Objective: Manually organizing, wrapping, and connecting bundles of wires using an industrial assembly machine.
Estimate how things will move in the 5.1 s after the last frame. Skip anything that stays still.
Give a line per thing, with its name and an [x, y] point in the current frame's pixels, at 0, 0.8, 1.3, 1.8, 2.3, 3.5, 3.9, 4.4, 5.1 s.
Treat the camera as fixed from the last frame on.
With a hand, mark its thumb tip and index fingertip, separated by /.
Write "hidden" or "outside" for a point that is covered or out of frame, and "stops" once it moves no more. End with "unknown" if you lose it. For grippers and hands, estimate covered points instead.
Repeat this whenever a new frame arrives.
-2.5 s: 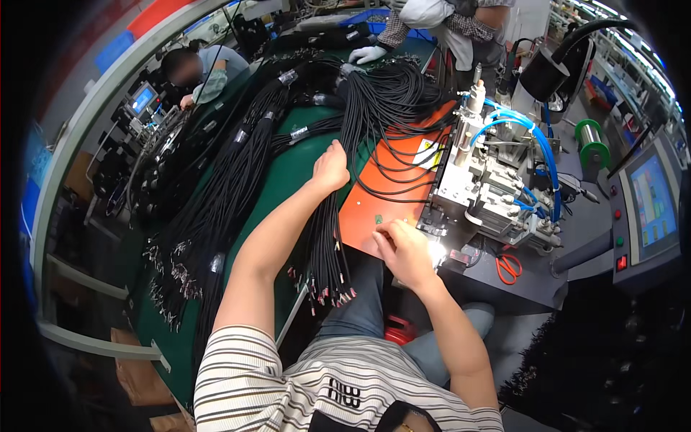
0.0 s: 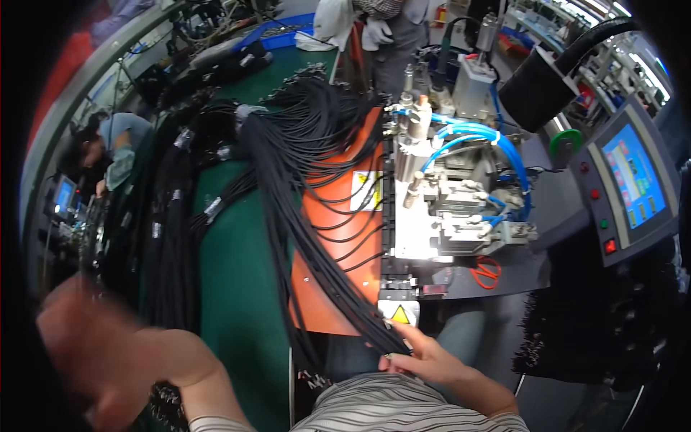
bundle of black cables: [289, 216] [313, 221] [316, 219] [315, 223] [318, 222] [316, 227] [314, 225] [312, 219] [319, 206]
left hand: [176, 381]/[155, 285] [395, 297]/[408, 277] [409, 297]/[411, 282] [406, 294]/[405, 283] [404, 302]/[406, 287] [393, 302]/[414, 281] [397, 300]/[415, 281] [377, 297]/[397, 278] [384, 294]/[376, 264]
right hand: [391, 358]/[385, 319] [429, 280]/[423, 272] [421, 287]/[418, 283] [415, 286]/[412, 274] [421, 285]/[415, 277] [421, 285]/[423, 281] [424, 286]/[424, 280] [419, 283]/[421, 281] [363, 304]/[361, 288]

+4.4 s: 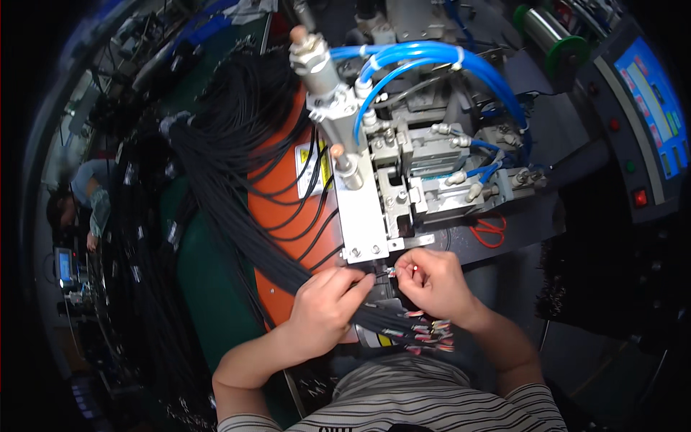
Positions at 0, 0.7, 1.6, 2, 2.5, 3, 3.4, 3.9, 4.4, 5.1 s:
left hand: [351, 303]/[368, 277] [351, 308]/[329, 280] [371, 306]/[367, 291] [377, 301]/[372, 287] [368, 312]/[367, 295] [367, 310]/[368, 292] [372, 310]/[372, 292] [374, 315]/[373, 297] [376, 308]/[377, 283] [376, 302]/[393, 273]
right hand: [399, 271]/[401, 267] [333, 321]/[324, 306] [388, 294]/[382, 286] [384, 284]/[384, 277] [386, 292]/[376, 283] [376, 294]/[374, 281] [393, 289]/[381, 279] [395, 290]/[384, 281] [399, 280]/[405, 282] [406, 273]/[406, 268]

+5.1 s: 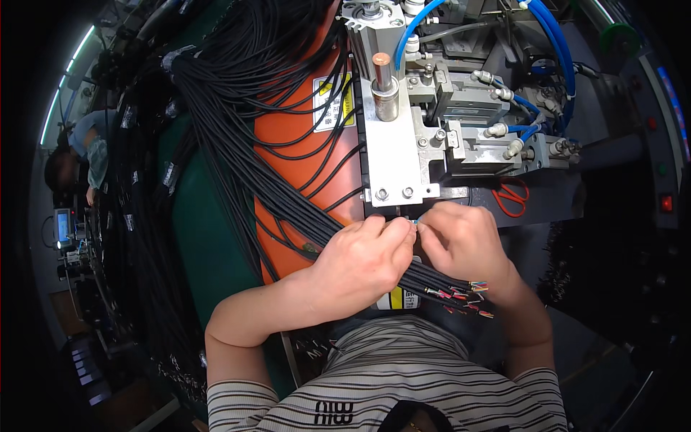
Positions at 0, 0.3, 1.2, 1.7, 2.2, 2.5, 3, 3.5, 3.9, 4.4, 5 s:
bundle of black cables: [257, 181] [254, 177] [236, 175] [229, 186] [242, 181] [249, 179] [257, 175] [263, 184] [257, 182] stops
left hand: [392, 258]/[415, 226] [384, 253]/[404, 224] [327, 260]/[326, 242] [317, 274]/[312, 262] [355, 263]/[353, 241] [385, 261]/[389, 239] [380, 268]/[386, 242] [382, 263]/[395, 242] [396, 263]/[395, 245] [388, 266]/[402, 229] [389, 262]/[415, 232]
right hand: [427, 228]/[427, 223] [424, 221]/[426, 220] [404, 248]/[404, 240] [334, 292]/[324, 268] [382, 266]/[379, 257] [423, 237]/[408, 227] [396, 251]/[393, 241] [406, 253]/[402, 229] [419, 246]/[405, 233] [422, 232]/[428, 233] [422, 231]/[424, 227]

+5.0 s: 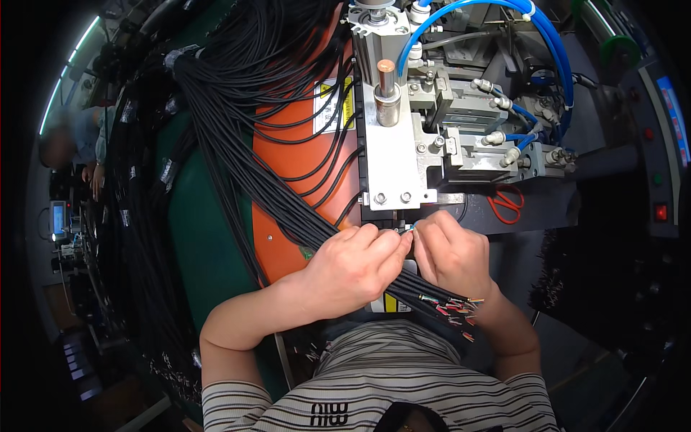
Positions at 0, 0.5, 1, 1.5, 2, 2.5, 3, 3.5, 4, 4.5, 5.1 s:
bundle of black cables: [255, 181] [254, 181] [244, 173] [236, 187] [245, 186] [243, 188] [245, 188] [240, 180] [239, 181] [236, 189] [236, 188]
left hand: [385, 265]/[411, 236] [385, 260]/[407, 230] [356, 255]/[369, 236] [368, 282]/[376, 239] [381, 272]/[393, 241] [393, 268]/[401, 245] [398, 273]/[400, 252] [394, 277]/[388, 260] [388, 276]/[398, 256] [381, 270]/[401, 231] [381, 266]/[407, 231]
right hand: [417, 235]/[420, 231] [418, 230]/[421, 230] [417, 229]/[419, 226] [399, 260]/[396, 241] [424, 236]/[412, 227] [406, 248]/[411, 223] [425, 246]/[407, 237] [418, 248]/[404, 237] [419, 245]/[412, 235] [414, 254]/[422, 237] [418, 234]/[420, 230]

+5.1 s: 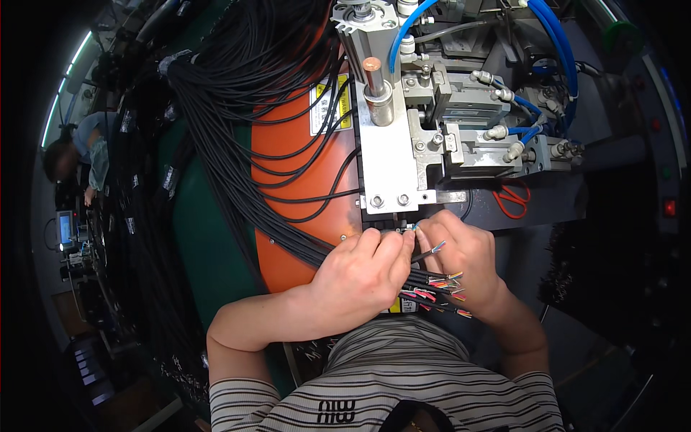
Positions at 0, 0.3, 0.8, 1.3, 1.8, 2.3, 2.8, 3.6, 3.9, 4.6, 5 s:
bundle of black cables: [235, 194] [236, 193] [231, 192] [218, 182] [225, 181] [228, 187] [231, 188] stops
left hand: [384, 267]/[410, 231] [383, 266]/[406, 228] [384, 262]/[411, 227] [338, 258]/[366, 229] [374, 276]/[389, 238] [392, 271]/[400, 242] [397, 263]/[397, 247] [397, 264]/[396, 263] [391, 273]/[396, 266] [385, 276]/[406, 233] [383, 267]/[408, 230]
right hand: [421, 234]/[423, 229] [420, 233]/[422, 229] [422, 230]/[424, 223] [421, 230]/[422, 222] [408, 246]/[407, 233] [418, 236]/[410, 236] [422, 247]/[414, 226] [419, 241]/[413, 235] [414, 253]/[412, 246] [422, 236]/[424, 232] [422, 233]/[423, 230]

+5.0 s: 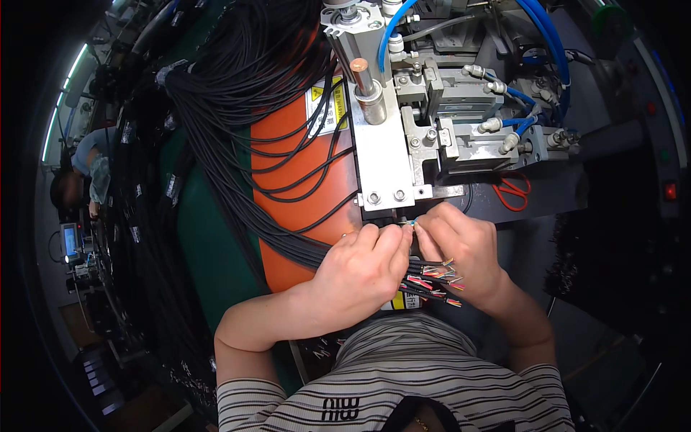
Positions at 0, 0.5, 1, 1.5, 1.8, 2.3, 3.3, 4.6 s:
left hand: [385, 263]/[408, 226] [390, 256]/[402, 227] [385, 259]/[404, 224] [352, 247]/[367, 216] [378, 271]/[390, 234] [384, 272]/[402, 235] [395, 275]/[398, 250] [379, 267]/[409, 225]
right hand: [423, 228]/[423, 225] [422, 227]/[423, 220] [422, 227]/[423, 222] [423, 253]/[416, 232] [436, 225]/[411, 226] [419, 240]/[410, 232] [418, 240]/[406, 234] [423, 223]/[427, 217]

